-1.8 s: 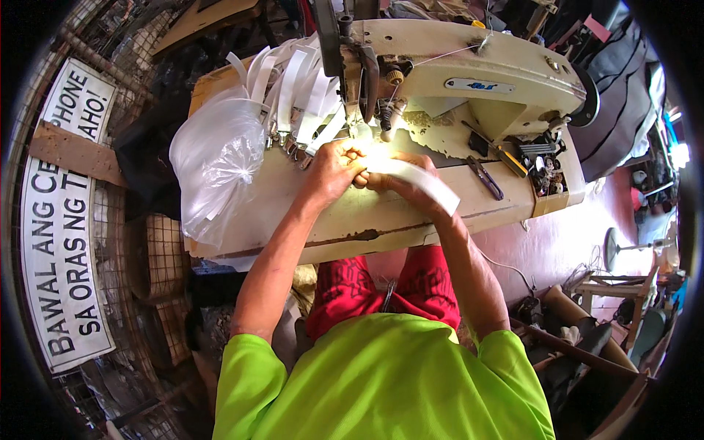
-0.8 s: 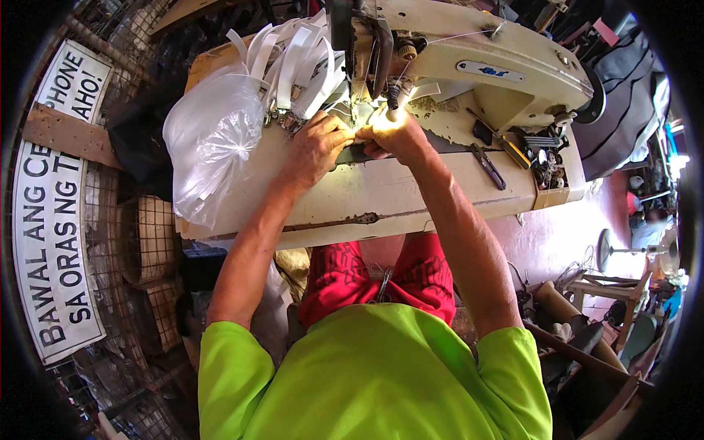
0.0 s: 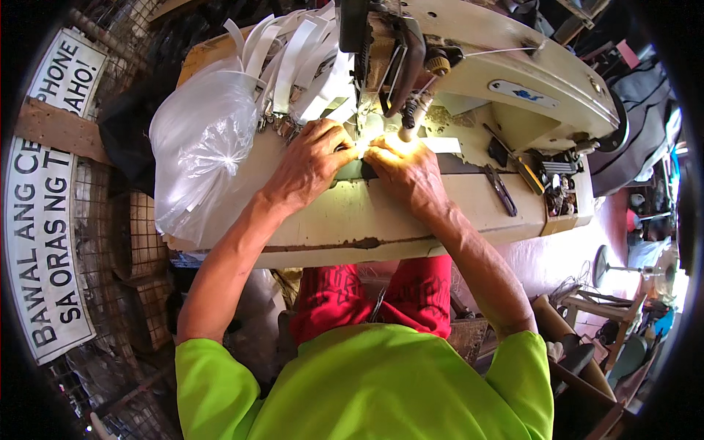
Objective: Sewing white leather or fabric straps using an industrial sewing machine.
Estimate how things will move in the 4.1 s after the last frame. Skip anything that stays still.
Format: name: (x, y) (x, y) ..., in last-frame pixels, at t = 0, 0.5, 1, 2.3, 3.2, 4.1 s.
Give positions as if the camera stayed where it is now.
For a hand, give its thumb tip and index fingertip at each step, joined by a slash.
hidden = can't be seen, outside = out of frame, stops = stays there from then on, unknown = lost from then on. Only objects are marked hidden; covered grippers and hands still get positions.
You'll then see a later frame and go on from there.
white strap with metal clip: (424, 144) (425, 132) (424, 128) (403, 128) stops
left hand: (342, 158)/(359, 149) (339, 148)/(355, 136) (342, 147)/(354, 136) (345, 139)/(354, 129) stops
right hand: (375, 162)/(373, 154) (375, 148)/(376, 139) (374, 144)/(382, 131) (511, 162)/(530, 145) (543, 182)/(546, 172) (377, 134)/(383, 127)

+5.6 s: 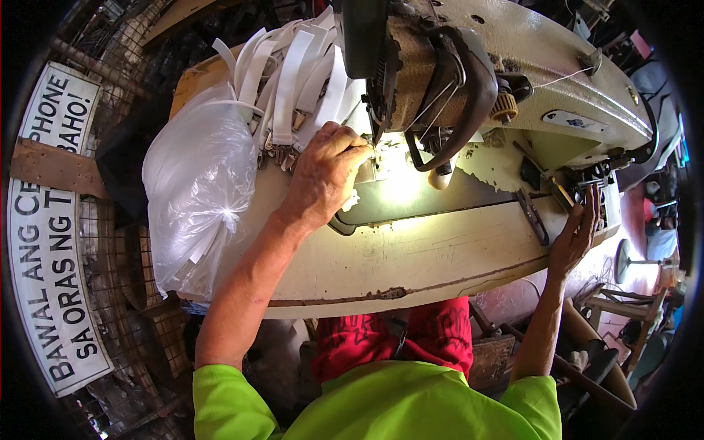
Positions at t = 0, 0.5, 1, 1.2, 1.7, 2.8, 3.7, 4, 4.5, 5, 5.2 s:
white strap with metal clip: (409, 159) (407, 163) (407, 157) (408, 152) (373, 122) (355, 131) hidden hidden hidden hidden hidden
white strap with metal clip: hidden hidden hidden hidden hidden hidden hidden hidden (195, 258) (326, 365) (441, 205)
clear plastic bag of white straps: (200, 189) (200, 189) (200, 189) (200, 189) (200, 189) (200, 189) (196, 176) (209, 168) (191, 194) stops
left hand: (356, 161)/(370, 150) (358, 161)/(369, 152) (356, 170)/(370, 156) (358, 163)/(368, 152) (363, 150)/(361, 132) (316, 128)/(307, 123) (212, 249)/(203, 237) (216, 243)/(208, 236) (202, 273)/(191, 265) (325, 398)/(299, 399) (288, 324)/(279, 314)
right hand: (580, 206)/(591, 187) (579, 204)/(585, 189) (579, 203)/(589, 186) (624, 191)/(639, 176) (648, 121)/(644, 103) (636, 97)/(634, 84) (464, 219)/(461, 206) (467, 222)/(465, 210) (447, 227)/(444, 215) (349, 338)/(320, 336) (442, 233)/(438, 220)

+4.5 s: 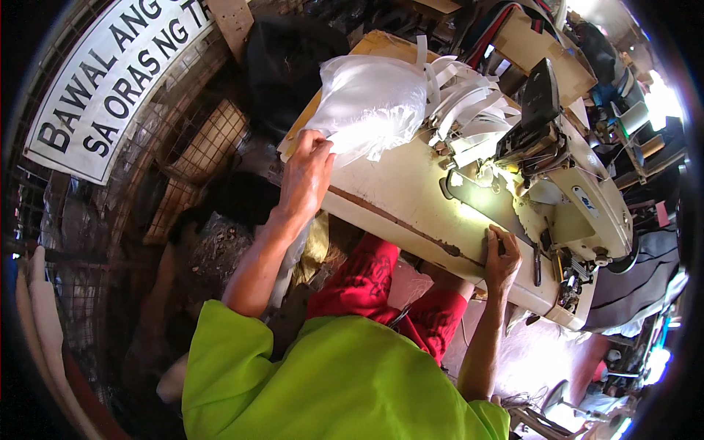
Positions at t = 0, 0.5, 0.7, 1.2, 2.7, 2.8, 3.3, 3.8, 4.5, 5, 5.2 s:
white strap with metal clip: (343, 141) (405, 265) (501, 216) (519, 229) (495, 212) (491, 204) (487, 233) (492, 231) (455, 191) (457, 182) (461, 182)
left hand: (337, 153)/(335, 142) (390, 291)/(388, 273) (331, 247)/(331, 235) (242, 238)/(236, 234) (473, 181)/(475, 179) (472, 181)/(474, 179) (468, 183)/(472, 181) (477, 192)/(486, 188) (481, 188)/(481, 186) stops
right hand: (494, 234)/(495, 227) (413, 264)/(406, 245) (492, 234)/(494, 225) (509, 246)/(523, 231) (497, 214)/(496, 214) (488, 205)/(492, 200) (477, 202)/(479, 198) (480, 205)/(482, 202) (490, 202)/(486, 199) (488, 199)/(486, 197) (497, 200)/(491, 197)

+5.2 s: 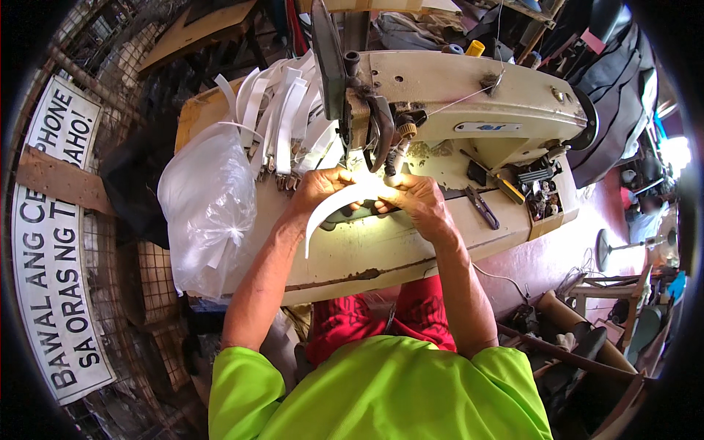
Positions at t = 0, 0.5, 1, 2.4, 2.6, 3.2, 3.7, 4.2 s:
white strap with metal clip: (334, 201) (336, 204) (329, 211) (415, 198) (407, 166) (402, 153) (403, 176) (402, 173)
left hand: (361, 189)/(364, 187) (360, 192)/(363, 188) (361, 192)/(365, 185) (365, 191)/(364, 187) (353, 183)/(349, 177) (344, 193)/(356, 185) (342, 193)/(357, 183) (340, 190)/(346, 182)
right hand: (385, 188)/(379, 186) (372, 196)/(369, 193) (374, 198)/(372, 195) (376, 197)/(376, 193) (360, 177)/(365, 179) (364, 184)/(371, 187) (362, 198)/(363, 189) (364, 191)/(364, 186)

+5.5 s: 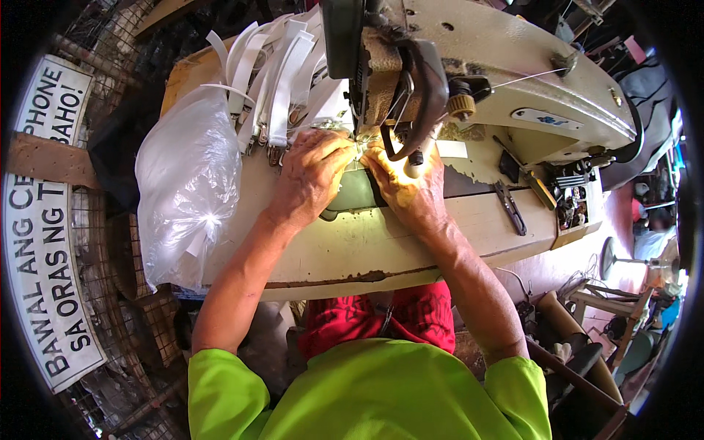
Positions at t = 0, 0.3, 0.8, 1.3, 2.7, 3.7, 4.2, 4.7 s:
white strap with metal clip: (427, 148) (424, 146) (409, 144) (412, 149) (416, 150) (404, 143) stops
left hand: (344, 162)/(353, 152) (341, 157)/(351, 149) (344, 154)/(352, 144) (343, 158)/(354, 148) (348, 151)/(345, 127) (347, 146)/(348, 129) (338, 150)/(350, 134) (343, 146)/(349, 130)
right hand: (374, 159)/(376, 150) (371, 156)/(377, 150) (550, 184)/(570, 170) (553, 191)/(557, 179) (391, 165)/(390, 159) (523, 175)/(521, 161) (626, 81)/(626, 69) (602, 182)/(615, 168)

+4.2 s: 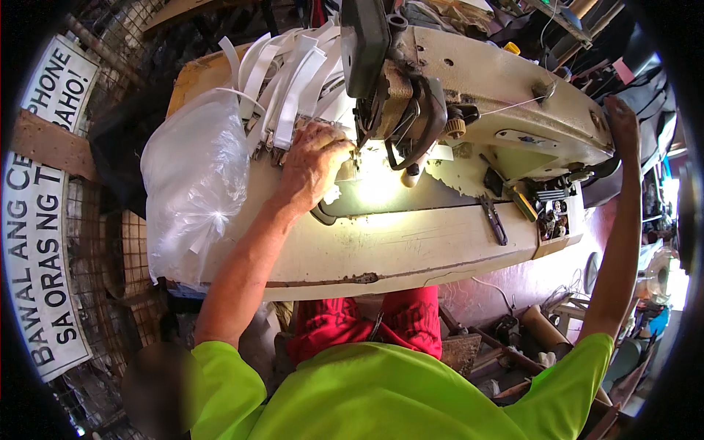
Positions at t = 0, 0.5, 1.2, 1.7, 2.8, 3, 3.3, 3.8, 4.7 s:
white strap with metal clip: (398, 153) (397, 153) (400, 153) (386, 149) (333, 126) (337, 126) hidden hidden hidden
black sewing machine handwheel: (613, 141) (613, 148) (613, 148) (610, 145) (610, 145) (606, 143) (604, 143) (600, 141) (586, 137)
left hand: (338, 161)/(350, 147) (343, 158)/(349, 143) (345, 162)/(349, 150) (348, 155)/(347, 137) (302, 129)/(294, 124) (297, 136)/(287, 124) (333, 143)/(328, 112) (329, 141)/(325, 110) (409, 385)/(424, 370)
right hand: (610, 101)/(610, 90) (582, 195)/(595, 182) (586, 194)/(605, 178) (609, 118)/(605, 115) (602, 110)/(600, 109) (600, 109)/(598, 110) (599, 108)/(599, 109) (597, 109)/(597, 111) (593, 107)/(593, 110)

